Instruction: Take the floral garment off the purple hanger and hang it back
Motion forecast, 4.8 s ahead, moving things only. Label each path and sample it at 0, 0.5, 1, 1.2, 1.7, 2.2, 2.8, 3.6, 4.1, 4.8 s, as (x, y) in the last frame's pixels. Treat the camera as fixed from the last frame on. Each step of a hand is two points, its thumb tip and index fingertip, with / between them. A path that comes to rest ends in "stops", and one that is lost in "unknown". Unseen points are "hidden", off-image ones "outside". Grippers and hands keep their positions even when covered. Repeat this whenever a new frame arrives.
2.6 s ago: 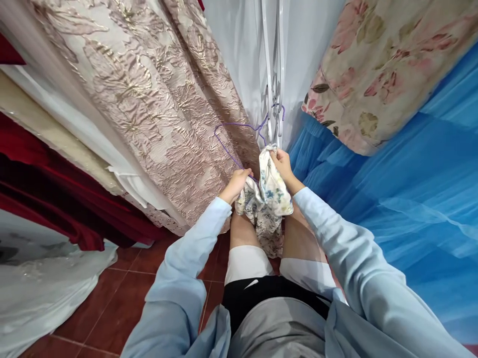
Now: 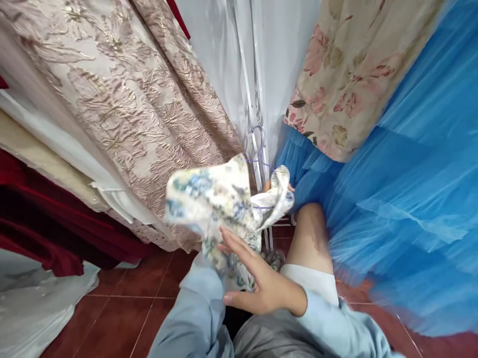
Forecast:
white and blue floral garment: hidden (251, 201) (255, 204) (255, 205) (272, 201) (269, 195) (268, 201) (257, 196) (275, 204) (270, 242)
right hand: (223, 315)/(218, 239) (260, 274)/(251, 259) (264, 217)/(268, 217) (261, 219)/(265, 225) (268, 230)/(273, 237) (263, 174)/(268, 180) (266, 165)/(270, 171) (259, 206)/(262, 212) (264, 215)/(265, 219) (271, 220)/(272, 229)

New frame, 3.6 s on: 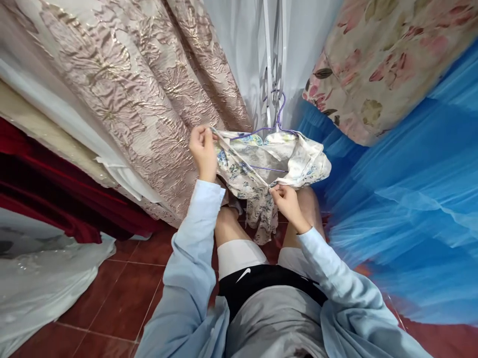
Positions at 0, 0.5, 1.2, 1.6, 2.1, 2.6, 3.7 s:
white and blue floral garment: (267, 179) (284, 189) (279, 226) (292, 237) (288, 200) (282, 188) (281, 186)
left hand: (203, 125)/(207, 131) (239, 182)/(240, 180) (277, 193)/(280, 199) (285, 226)/(284, 228) (262, 206)/(262, 211) (220, 187)/(226, 183) (247, 135)/(247, 134)
right hand: (269, 190)/(271, 196) (272, 200)/(272, 204) (281, 205)/(281, 214) (312, 209)/(298, 203) (301, 143)/(293, 151) (297, 137)/(301, 148) (300, 136)/(297, 155)

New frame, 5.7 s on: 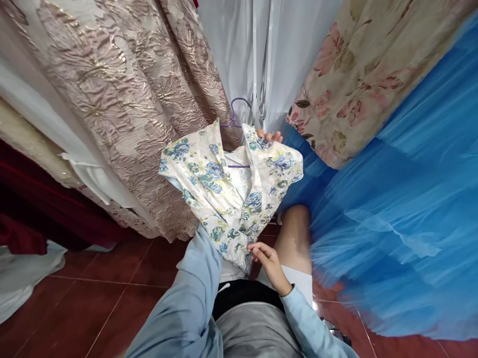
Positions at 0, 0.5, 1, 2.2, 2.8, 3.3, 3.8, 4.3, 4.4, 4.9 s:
white and blue floral garment: (233, 196) (246, 208) (240, 203) (252, 196) (260, 196) (253, 198) (249, 183) (257, 203) (258, 209) (274, 241)
right hand: (253, 248)/(247, 251) (257, 243)/(254, 241) (241, 225)/(246, 234) (261, 232)/(263, 236) (259, 240)/(263, 248) (254, 172)/(256, 181) (255, 202)/(257, 208) (249, 225)/(248, 222) (244, 234)/(245, 216) (281, 214)/(275, 217)

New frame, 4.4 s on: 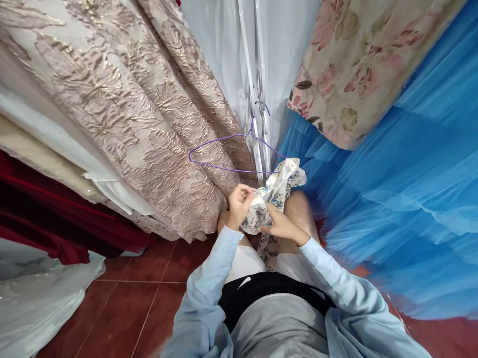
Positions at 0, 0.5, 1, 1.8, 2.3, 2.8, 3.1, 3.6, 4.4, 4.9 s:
white and blue floral garment: (270, 202) (290, 231) (271, 202) (252, 185) (253, 184) (253, 186) (261, 190) (244, 221) (254, 184) (251, 195)
purple wire hanger: (243, 151) (243, 151) (243, 151) (241, 146) (243, 146) (246, 148) (255, 143) (211, 169) (266, 140) (265, 151)
left hand: (257, 195)/(252, 194) (283, 233)/(278, 235) (252, 209)/(252, 207) (203, 168)/(206, 168) (196, 167)/(200, 165) (211, 134)/(210, 135) (243, 139)/(239, 145) (210, 145)/(218, 162) (305, 111)/(301, 127) (262, 153)/(275, 153)
right hand: (260, 228)/(257, 210) (294, 204)/(289, 208) (275, 147)/(281, 158) (273, 151)/(283, 161) (273, 152)/(281, 163) (275, 149)/(283, 162) (288, 145)/(302, 156) (242, 204)/(227, 204) (260, 333)/(245, 320) (272, 228)/(267, 229)

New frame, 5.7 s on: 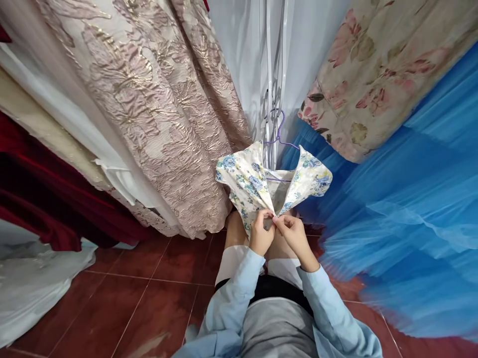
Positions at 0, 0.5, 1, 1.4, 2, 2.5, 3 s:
white and blue floral garment: (270, 187) (273, 181) (278, 188) (277, 182) (274, 186) (284, 222) (285, 206)
left hand: (273, 219)/(273, 213) (286, 225)/(283, 219) (271, 168)/(269, 159) (269, 140)/(266, 143) (227, 168)/(230, 172) (287, 195)/(287, 190) (262, 197)/(260, 198)
right hand: (272, 216)/(277, 229) (276, 149)/(280, 159) (282, 149)/(280, 156) (271, 169)/(269, 176) (262, 193)/(262, 199) (279, 206)/(282, 213) (307, 165)/(307, 166)

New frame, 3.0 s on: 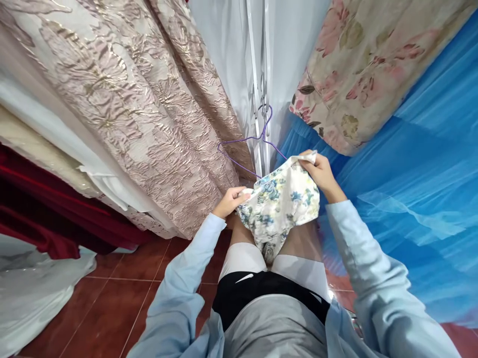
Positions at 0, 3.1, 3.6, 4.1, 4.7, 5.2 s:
white and blue floral garment: (278, 206) (253, 198) (264, 188) (266, 188) (270, 189) (265, 187)
right hand: (298, 163)/(298, 164) (263, 208)/(272, 215) (272, 216)/(277, 221) (277, 214)/(280, 222) (279, 216)/(282, 223) (275, 178)/(277, 188)

